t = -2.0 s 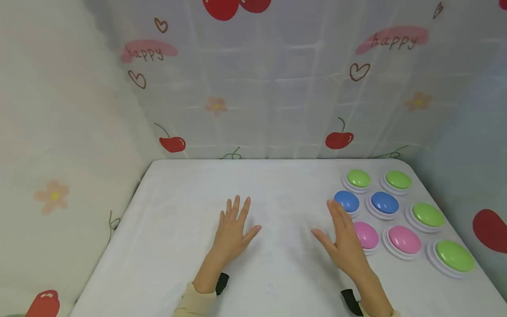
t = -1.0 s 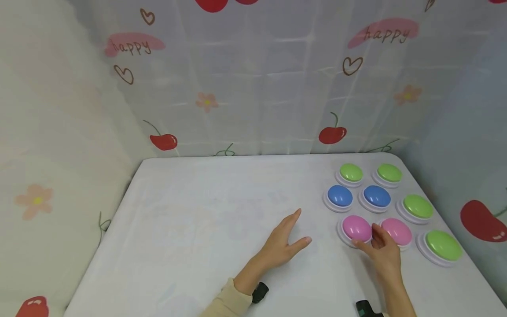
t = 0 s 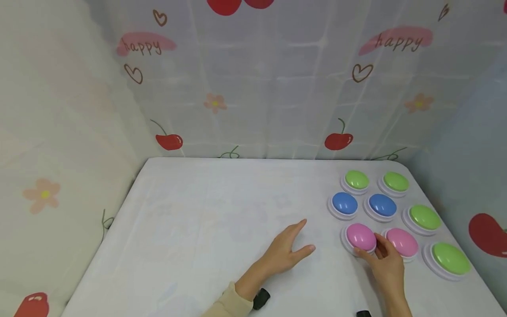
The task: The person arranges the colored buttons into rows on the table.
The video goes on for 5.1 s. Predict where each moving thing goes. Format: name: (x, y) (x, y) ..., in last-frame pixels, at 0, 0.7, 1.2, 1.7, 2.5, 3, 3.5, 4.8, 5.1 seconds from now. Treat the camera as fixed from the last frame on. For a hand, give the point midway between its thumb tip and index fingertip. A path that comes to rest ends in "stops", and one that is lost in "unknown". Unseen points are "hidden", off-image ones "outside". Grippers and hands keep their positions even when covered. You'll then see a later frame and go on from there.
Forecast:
pink button: (360, 238) (350, 233) (304, 211) (256, 195) (213, 188) (208, 193) stops
left hand: (312, 232) (310, 233) (291, 207) (252, 195) (209, 188) (203, 194) (202, 195) (297, 214) (306, 215)
right hand: (369, 241) (358, 233) (311, 211) (263, 195) (218, 188) (214, 192) (213, 192) (356, 200) (355, 205)

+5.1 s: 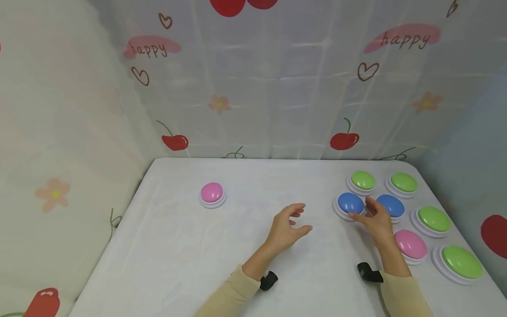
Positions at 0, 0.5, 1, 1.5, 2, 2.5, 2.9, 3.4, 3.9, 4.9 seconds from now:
blue button: (349, 205) (350, 205) (350, 205) (340, 201) (315, 198) (286, 194) (259, 187) (247, 190) (243, 191) (243, 194)
left hand: (311, 216) (310, 217) (306, 217) (305, 208) (302, 198) (282, 194) (255, 189) (242, 192) (239, 195) (238, 197)
right hand: (362, 205) (358, 206) (357, 206) (348, 200) (324, 198) (293, 194) (265, 187) (252, 189) (248, 191) (249, 193)

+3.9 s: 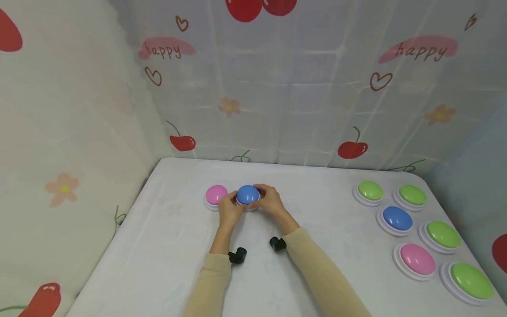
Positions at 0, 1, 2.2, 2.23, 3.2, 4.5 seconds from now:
light pink button: (417, 261) (417, 261) (417, 261) (417, 261) (416, 260) (330, 214)
left hand: (244, 199) (243, 201) (328, 229) (329, 231) (330, 238) (319, 210)
right hand: (253, 195) (254, 198) (421, 246) (423, 248) (425, 259) (336, 213)

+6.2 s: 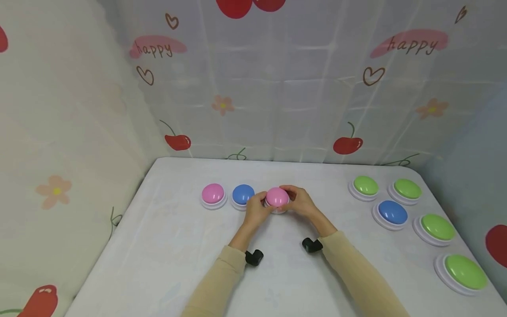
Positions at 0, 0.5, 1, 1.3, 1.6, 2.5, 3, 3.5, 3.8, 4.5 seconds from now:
blue button: (392, 214) (392, 214) (392, 214) (392, 214) (392, 214) (392, 214) (391, 213) (391, 214) (391, 213) (371, 202)
left hand: (276, 200) (276, 201) (277, 199) (298, 205) (320, 215) (341, 231) (339, 232) (338, 232) (337, 231) (326, 206)
right hand: (282, 198) (282, 197) (290, 195) (321, 196) (368, 199) (404, 212) (401, 215) (400, 214) (400, 214) (380, 201)

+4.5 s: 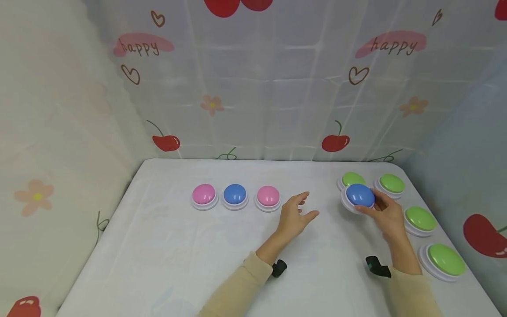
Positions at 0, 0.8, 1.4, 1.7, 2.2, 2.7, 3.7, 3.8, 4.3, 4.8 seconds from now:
blue button: (359, 197) (319, 197) (304, 195) (304, 197) stops
left hand: (316, 202) (311, 196) (300, 196) (299, 197) (297, 198) (299, 198) (312, 223) (311, 223) stops
right hand: (367, 196) (325, 197) (310, 195) (309, 196) (307, 196) (309, 195) (361, 180) stops

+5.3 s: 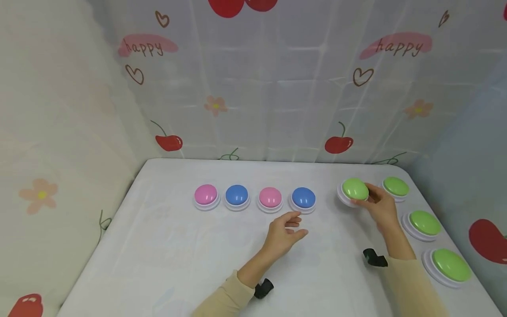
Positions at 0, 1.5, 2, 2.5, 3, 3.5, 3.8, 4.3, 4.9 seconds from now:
green button: (354, 191) (245, 216) (214, 223) (199, 229) stops
left hand: (307, 222) (243, 217) (212, 223) (196, 228) (195, 229) (195, 230) (194, 230) (185, 223) (238, 230)
right hand: (362, 191) (251, 216) (219, 223) (206, 228) (205, 229) (205, 229) (205, 229) (211, 226) (311, 208)

